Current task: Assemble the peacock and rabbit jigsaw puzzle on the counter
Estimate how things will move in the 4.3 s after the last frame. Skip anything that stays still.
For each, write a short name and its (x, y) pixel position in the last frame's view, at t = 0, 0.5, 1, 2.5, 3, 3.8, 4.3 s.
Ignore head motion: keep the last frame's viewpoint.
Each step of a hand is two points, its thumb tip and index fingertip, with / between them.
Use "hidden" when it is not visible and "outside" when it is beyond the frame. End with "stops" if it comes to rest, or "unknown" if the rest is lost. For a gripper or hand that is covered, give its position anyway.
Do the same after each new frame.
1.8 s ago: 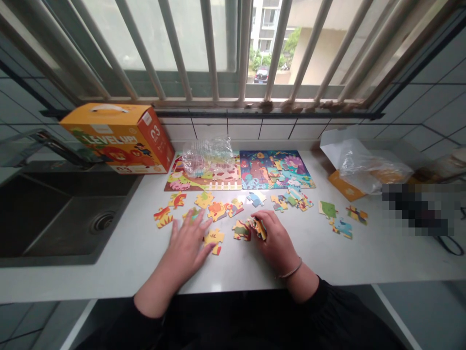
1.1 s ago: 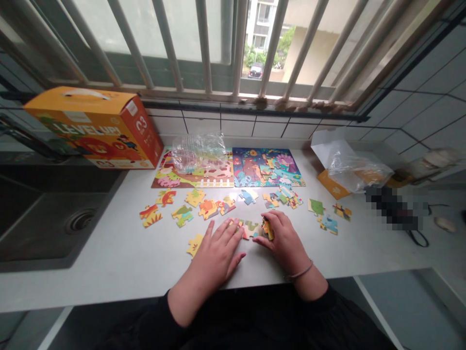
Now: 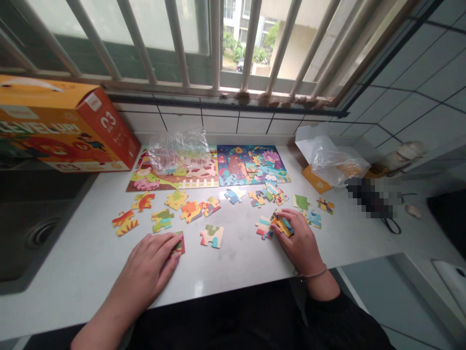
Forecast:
green tree puzzle piece with maroon edge: (177, 245) (166, 238) (160, 242) stops
blue and yellow puzzle piece: (285, 225) (294, 223) (305, 219) stops
left hand: (176, 256)/(182, 238) (168, 258)/(176, 242) (237, 258)/(246, 250) (236, 258)/(242, 251) stops
right hand: (276, 225)/(278, 215) (285, 223)/(286, 214) (300, 182)/(298, 183) (266, 193)/(272, 182) (291, 174)/(295, 170) (281, 201)/(278, 194) (243, 172)/(245, 161)

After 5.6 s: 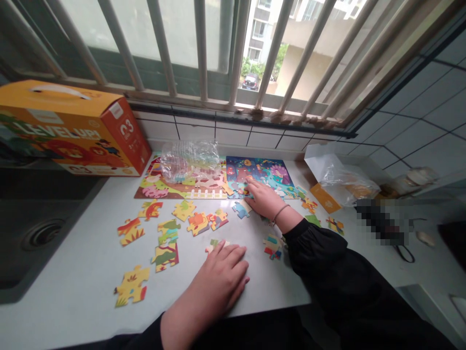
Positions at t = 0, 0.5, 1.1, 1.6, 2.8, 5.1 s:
teal, green and red puzzle piece: hidden (265, 190) (366, 253) stops
yellow, blue and grey puzzle piece: (230, 189) (231, 189) (233, 189) (254, 242) hidden (238, 243)
left hand: (244, 273)/(247, 267) (233, 193)/(231, 188) (232, 193)/(235, 182) (251, 238)/(253, 235) (275, 237)/(276, 223) unknown
right hand: (247, 198)/(244, 191) (265, 196)/(263, 187) (359, 253)/(364, 249) (313, 220)/(312, 214) (267, 195)/(266, 192) (298, 251)/(292, 246)

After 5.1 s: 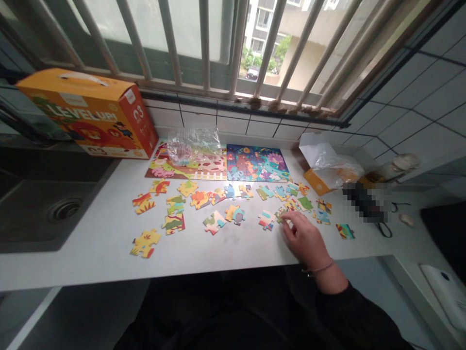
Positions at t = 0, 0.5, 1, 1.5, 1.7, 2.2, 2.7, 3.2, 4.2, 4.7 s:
cream puzzle piece with green and teal patches: (214, 223) (214, 223) (214, 223) (205, 216) (202, 214) (196, 216) stops
yellow, blue and grey puzzle piece: (234, 214) (234, 214) (234, 214) (234, 214) (234, 214) (222, 207) (214, 203) stops
yellow patterned puzzle piece: (291, 204) (291, 204) (291, 204) (291, 204) (291, 204) (291, 204) (291, 204) (292, 202) (236, 220) (236, 218)
right hand: (286, 221)/(282, 218) (263, 241)/(261, 236) (264, 241)/(261, 237) (262, 238)/(259, 237) (262, 236)/(258, 237) (266, 233)/(262, 232) (291, 208)/(292, 204) (291, 210)/(293, 197) (243, 225)/(237, 225) (241, 228)/(236, 226)

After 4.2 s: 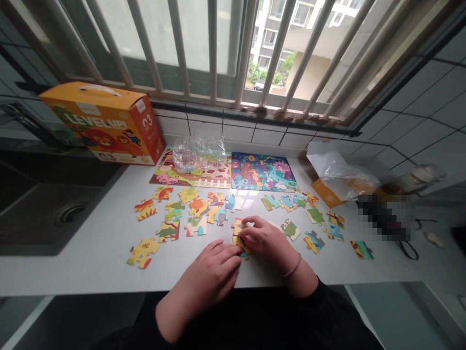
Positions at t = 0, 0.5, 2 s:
left hand: (234, 270)/(243, 266) (232, 266)/(245, 256) (230, 261)/(243, 257)

